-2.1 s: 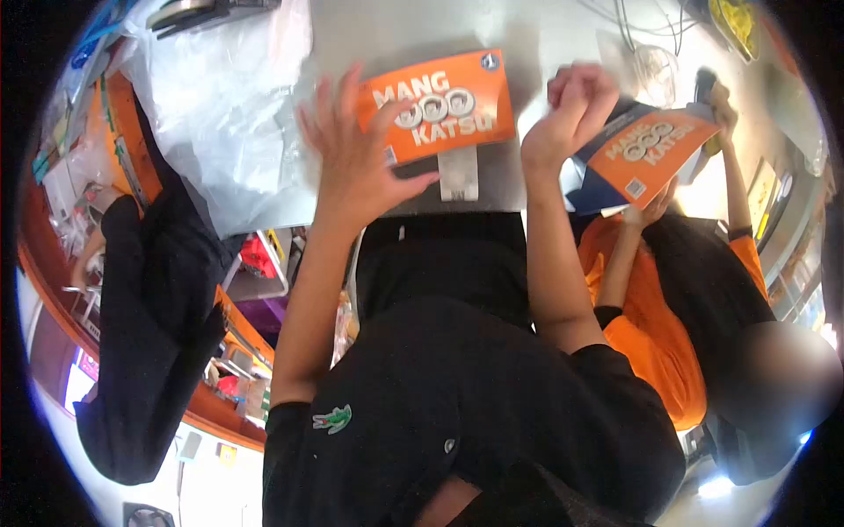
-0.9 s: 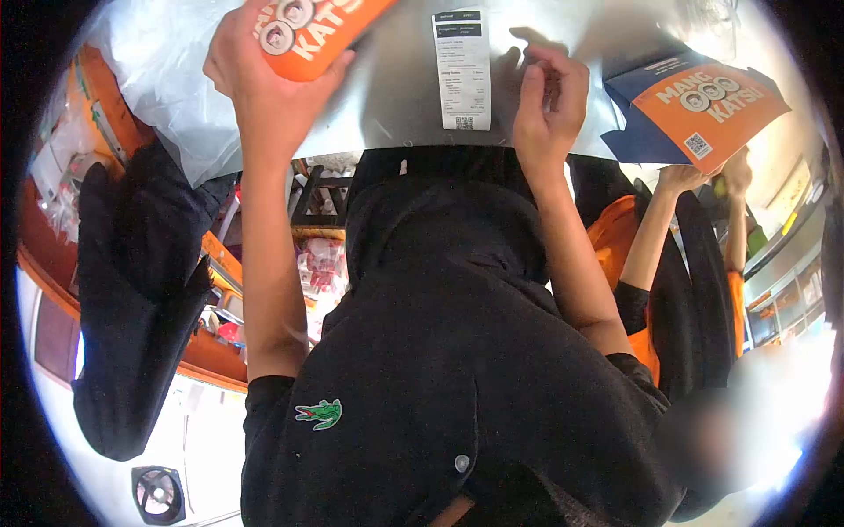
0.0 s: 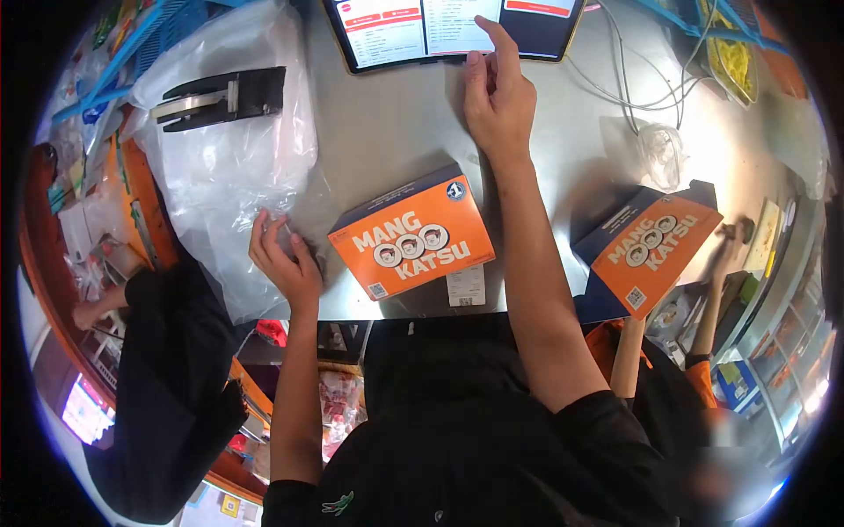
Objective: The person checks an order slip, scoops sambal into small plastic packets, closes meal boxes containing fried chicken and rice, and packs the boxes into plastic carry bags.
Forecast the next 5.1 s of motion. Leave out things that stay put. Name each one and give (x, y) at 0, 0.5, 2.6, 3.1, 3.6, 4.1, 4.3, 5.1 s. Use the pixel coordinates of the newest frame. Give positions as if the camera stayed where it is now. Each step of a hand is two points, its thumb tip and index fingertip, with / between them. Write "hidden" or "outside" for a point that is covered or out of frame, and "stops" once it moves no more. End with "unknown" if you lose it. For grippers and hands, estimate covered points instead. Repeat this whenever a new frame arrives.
closed orange meal box: (411, 236) (411, 236) (428, 242) (420, 243) stops
black tape dispenser: (222, 99) (222, 99) (222, 99) (222, 99) (222, 99) (222, 99) (222, 99) (264, 127)
left hand: (294, 234)/(282, 218) (292, 231)/(280, 218) (428, 287)/(399, 227) (281, 220)/(268, 210) (279, 221)/(268, 213) (287, 233)/(271, 213) (289, 226)/(269, 209) (180, 188)/(182, 175)
right hand: (470, 58)/(481, 25) (469, 58)/(480, 30) (533, 71)/(529, 55) (527, 58)/(533, 33) (524, 57)/(539, 26) (525, 56)/(521, 53) (520, 55)/(510, 78) (294, 168)/(291, 100)

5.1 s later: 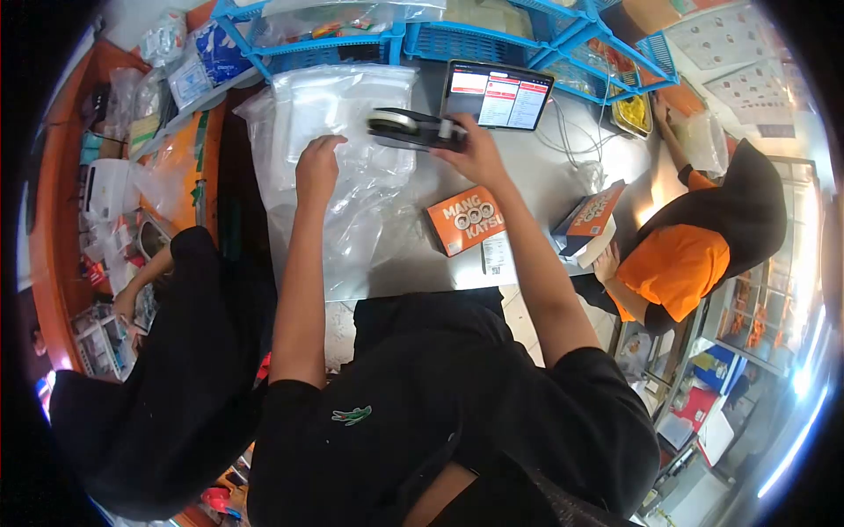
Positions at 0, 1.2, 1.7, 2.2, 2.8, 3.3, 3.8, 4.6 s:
closed orange meal box: (466, 220) (466, 220) (466, 220) (466, 220) (466, 220) (493, 209) (404, 239) (421, 245)
black tape dispenser: (417, 130) (452, 150) stops
clear plastic carry bag: (363, 217) (283, 149) (314, 183) (427, 256) (431, 268) (379, 268) (397, 250) (421, 260)
left hand: (333, 150)/(341, 141) (156, 119)/(177, 104) (199, 153)/(213, 141) (380, 269)/(368, 278) (403, 281)/(397, 258) (336, 275)/(350, 263) (334, 258)/(332, 251) (223, 129)/(240, 140)
right hand: (435, 152)/(447, 120) (376, 118)/(340, 123) (404, 195)/(387, 193) (463, 247)/(481, 247) (516, 267)/(505, 210) (508, 230)/(514, 168) (408, 262)/(383, 224) (441, 267)/(427, 247)

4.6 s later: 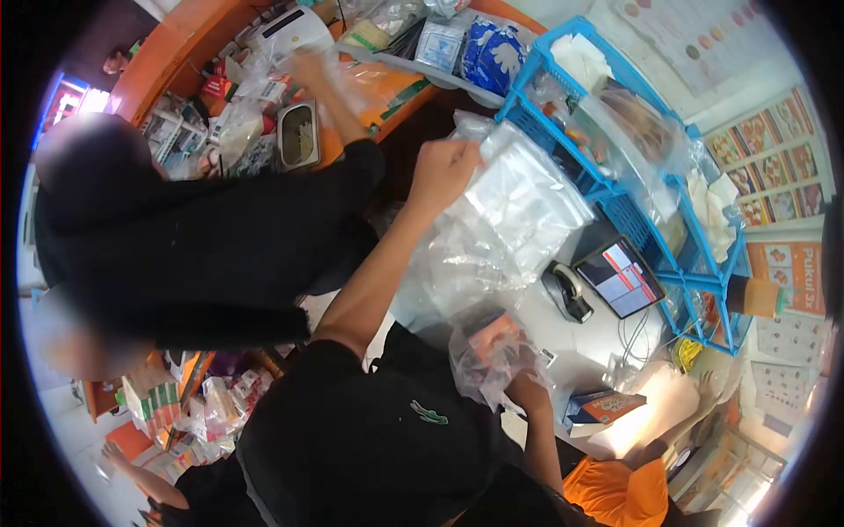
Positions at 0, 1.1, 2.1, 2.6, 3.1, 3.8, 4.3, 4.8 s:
closed orange meal box: (492, 339) (491, 337) (502, 350) (506, 352) (506, 352) (505, 351) (514, 357) (496, 344)
clear plastic carry bag: (493, 356) (495, 340) (506, 355) (542, 412) (527, 397) (521, 391) (535, 376) (511, 351)
wrapped black plastic spoon: hidden hidden (476, 10) (610, 385) (528, 378) hidden hidden hidden
left hand: (477, 145)/(473, 162) (499, 74)/(495, 75) (477, 23)/(480, 29) (557, 388)/(591, 362) (511, 366)/(526, 330) (506, 388)/(518, 367) (533, 352)/(515, 355) (510, 339)/(511, 322)
right hand: (498, 369)/(501, 348) (496, 355)/(512, 328) (499, 381)/(507, 358) (615, 406)/(623, 392) (533, 415)/(545, 403) (487, 421)/(490, 417) (526, 407)/(564, 402) (532, 391)/(546, 379)

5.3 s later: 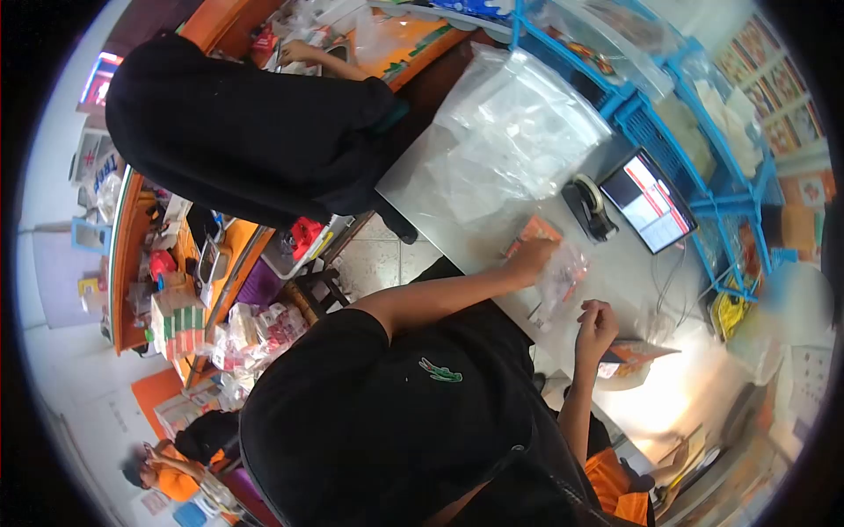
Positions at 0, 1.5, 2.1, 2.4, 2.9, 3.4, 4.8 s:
closed orange meal box: (546, 256) hidden hidden hidden (561, 268) (573, 274) (573, 274)
clear plastic carry bag: (551, 267) hidden hidden hidden (558, 262) (574, 252) (561, 250)
thin white cable tie: hidden hidden hidden (321, 25) (606, 139) (544, 268) (566, 265)
left hand: (555, 269)/(562, 255) (562, 253)/(569, 251) (570, 251)/(585, 247) (570, 246)/(580, 245) (558, 253)/(565, 250) (569, 267)/(571, 247) (563, 264)/(566, 257)
right hand: (593, 305)/(587, 305) (363, 46)/(359, 41) (330, 73)/(330, 73) (325, 17)/(324, 19) (576, 142)/(573, 133) (539, 265)/(532, 258) (571, 269)/(571, 264)

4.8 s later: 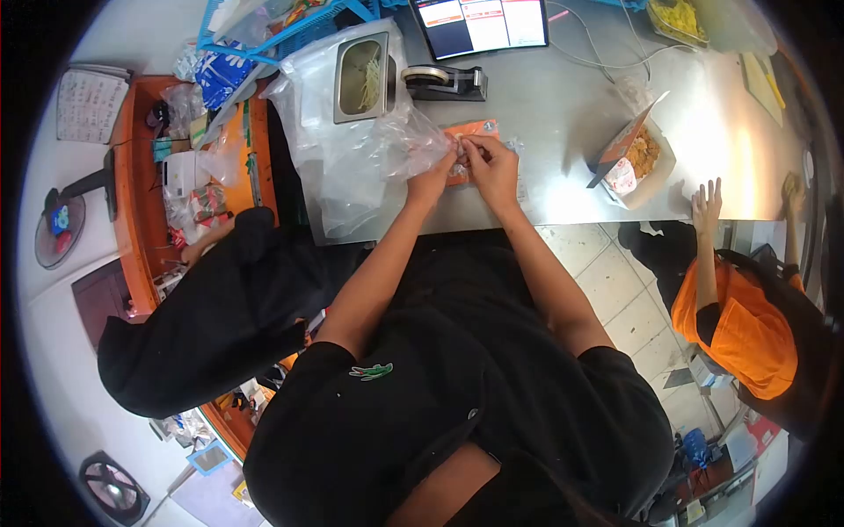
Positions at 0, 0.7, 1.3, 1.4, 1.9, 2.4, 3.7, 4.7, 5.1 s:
white order slip: (508, 193) (508, 193) (508, 193) (508, 193) (508, 193) (508, 193) (410, 179) (417, 199) (430, 221)
left hand: (456, 149)/(454, 140) (453, 148)/(452, 141) (454, 149)/(454, 144) (456, 147)/(456, 142) (457, 145)/(460, 142) (434, 145)/(429, 141) (369, 131)/(389, 110) (385, 154)/(411, 121) (438, 185)/(456, 176)
right hand: (468, 144)/(465, 140) (464, 142)/(462, 141) (464, 138)/(463, 137) (465, 142)/(465, 142) (477, 132)/(476, 128) (510, 134)/(519, 130) (474, 70)/(476, 63) (513, 76)/(524, 80) (488, 126)/(491, 131)

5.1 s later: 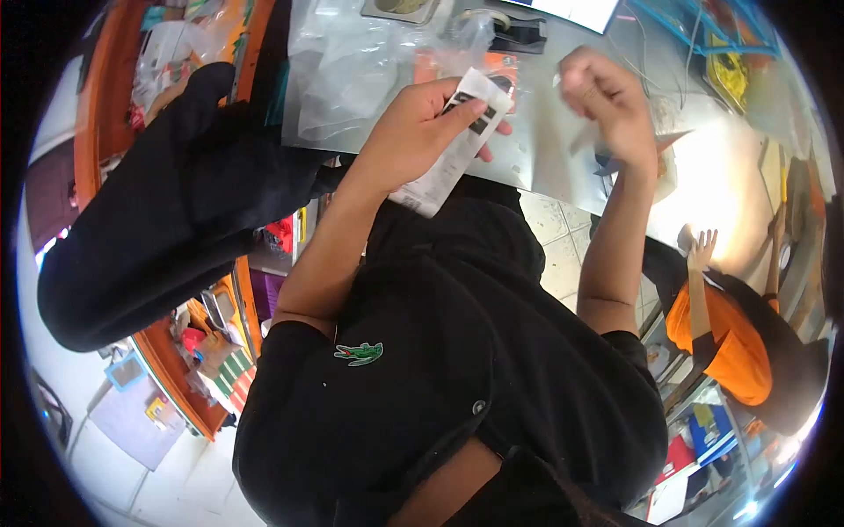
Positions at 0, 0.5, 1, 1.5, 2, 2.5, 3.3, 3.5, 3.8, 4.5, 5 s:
closed orange meal box: (462, 71) (462, 71) (462, 71) (462, 71) (462, 71) (467, 75) (224, 19) (212, 26) (203, 33) hidden hidden
orange meal box with fried chicken showing: (659, 158) (659, 158) (659, 158) (659, 158) (659, 158) (659, 158) (659, 158) (659, 158) (659, 158) (659, 158) (646, 175)
white order slip: (451, 142) (478, 141) (482, 107) (474, 117) (465, 117) (491, 105) (206, 32) (198, 41) (196, 48) hidden hidden
clear plastic carry bag: (464, 63) (464, 63) (464, 63) (464, 63) (464, 63) (469, 66) (208, 9) (199, 20) (193, 27) hidden hidden
left hand: (484, 106)/(503, 106) (488, 104)/(476, 106) (485, 126)/(479, 123) (479, 112)/(477, 93) (476, 111)/(471, 92) (484, 103)/(426, 77) (334, 206)/(338, 203) (334, 224)/(343, 220) (331, 218)/(340, 215) (417, 201)/(418, 199) (595, 176)/(581, 192)
right hand: (563, 73)/(560, 79) (500, 94)/(514, 78) (518, 39)/(534, 23) (548, 73)/(550, 79) (488, 97)/(499, 95) (502, 103)/(525, 78) (236, 8)/outside (221, 14)/(246, 7) (238, 28)/(250, 27) (545, 229)/(532, 228) (669, 185)/(667, 175)

